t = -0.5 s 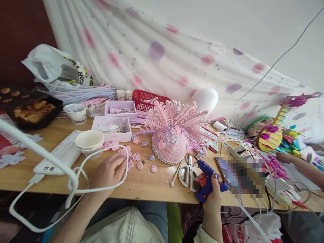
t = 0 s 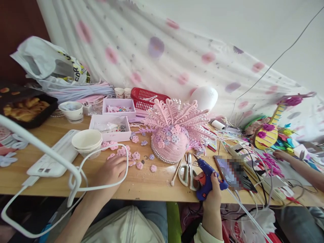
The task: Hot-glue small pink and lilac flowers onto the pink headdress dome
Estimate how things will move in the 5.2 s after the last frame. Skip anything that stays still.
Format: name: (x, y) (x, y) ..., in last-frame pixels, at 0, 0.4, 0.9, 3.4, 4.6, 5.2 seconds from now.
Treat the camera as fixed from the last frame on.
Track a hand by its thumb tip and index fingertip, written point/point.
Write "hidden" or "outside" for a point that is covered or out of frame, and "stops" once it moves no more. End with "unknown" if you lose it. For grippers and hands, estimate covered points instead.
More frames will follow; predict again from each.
blue hot glue gun: (208, 176) (208, 176) (207, 176) (199, 190) (211, 176) (209, 176)
small lilac flower: (132, 162) (146, 159) (151, 157) (168, 159) (173, 145) (170, 144)
left hand: (125, 163)/(134, 164) (140, 164)/(142, 169) (147, 162)/(148, 163) (152, 180)/(151, 190) (164, 145)/(156, 145) (164, 163)/(169, 147)
right hand: (212, 172)/(201, 174) (212, 172)/(201, 175) (211, 172)/(200, 174) (196, 192)/(190, 191) (215, 171)/(202, 174) (213, 171)/(201, 175)

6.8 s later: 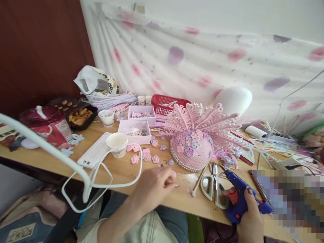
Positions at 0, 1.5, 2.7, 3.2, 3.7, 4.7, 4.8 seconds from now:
blue hot glue gun: (243, 196) (260, 215) (234, 224) (225, 217) (229, 215) (254, 203) (251, 200)
small pink flower: (135, 159) (159, 166) (184, 174) (184, 175) (184, 177) (181, 154) (181, 154)
left hand: (170, 181)/(170, 183) (160, 169)/(159, 161) (173, 175)/(183, 178) (178, 176)/(184, 179) (171, 172)/(180, 178) (183, 156)/(180, 154) (183, 155)/(178, 153)
right hand: (242, 186)/(232, 189) (265, 209)/(237, 210) (232, 221)/(219, 213) (217, 216)/(218, 205) (227, 213)/(214, 206) (254, 195)/(244, 198) (251, 193)/(241, 196)

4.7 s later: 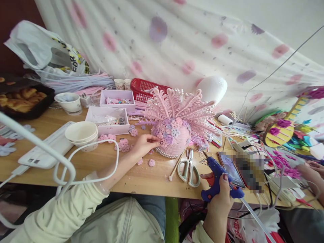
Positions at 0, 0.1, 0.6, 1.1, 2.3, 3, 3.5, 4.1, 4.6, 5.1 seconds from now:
blue hot glue gun: (219, 179) (217, 176) (215, 175) (212, 175) (213, 181) (212, 180) (211, 179) stops
left hand: (163, 143)/(160, 142) (163, 143)/(159, 141) (160, 161)/(165, 146) (161, 161)/(166, 145) (175, 144)/(175, 146) (181, 184)/(177, 189) (95, 158)/(97, 163) (138, 199)/(135, 208) (197, 111)/(194, 108) unknown
right hand: (220, 173)/(212, 176) (218, 172)/(210, 174) (218, 171)/(208, 173) (215, 170)/(205, 173) (218, 175)/(203, 177) (220, 174)/(202, 177) stops

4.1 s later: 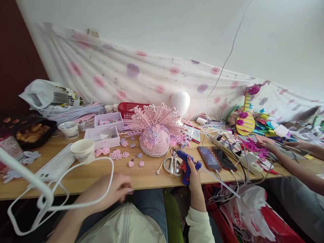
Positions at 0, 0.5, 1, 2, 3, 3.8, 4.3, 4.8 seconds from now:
tiny pale blue flower: hidden hidden hidden (118, 139) (126, 163) hidden hidden (160, 142)
left hand: (131, 188)/(129, 196) (151, 114)/(151, 114) unknown

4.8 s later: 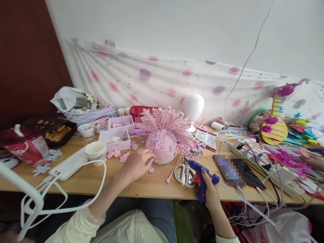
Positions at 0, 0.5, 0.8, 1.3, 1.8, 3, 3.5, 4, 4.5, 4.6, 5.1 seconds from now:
blue hot glue gun: (202, 177) (201, 176) (201, 176) (202, 177) (223, 177) (213, 167) stops
small lavender-blue flower: (142, 146) (142, 145) (142, 144) (138, 160) (139, 160) (157, 182) (157, 181) (150, 175) (153, 181) (154, 183) (157, 187)
left hand: (150, 157)/(155, 157) (142, 149)/(143, 152) (139, 145)/(141, 146) (138, 161)/(134, 162) (140, 163)/(138, 163) (158, 184)/(155, 185) (156, 182)/(154, 181) (150, 183)/(145, 182) (153, 184)/(154, 183) (155, 185)/(154, 184) (158, 188)/(155, 191)
right hand: (201, 169)/(194, 177) (200, 169)/(194, 177) (200, 169)/(194, 179) (200, 169)/(195, 175) (216, 170)/(214, 183) (167, 184)/(176, 201) (204, 202)/(202, 213) (278, 224)/(273, 232) (168, 193)/(169, 189) (168, 190)/(168, 189) (175, 195)/(174, 200)

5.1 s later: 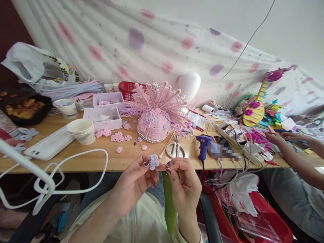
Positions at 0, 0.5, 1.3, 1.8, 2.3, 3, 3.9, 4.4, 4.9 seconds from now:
small lavender-blue flower: (153, 162) (156, 162) (150, 157) (151, 157) (156, 162) (158, 166) (156, 167) (158, 161) (151, 154)
left hand: (154, 163)/(151, 165) (155, 164)/(157, 163) (150, 160)/(152, 159) (149, 158)/(146, 162) (148, 173)/(154, 169) (157, 161)/(155, 166) (156, 159)/(154, 162) (153, 155)/(152, 161) (152, 153)/(148, 156)

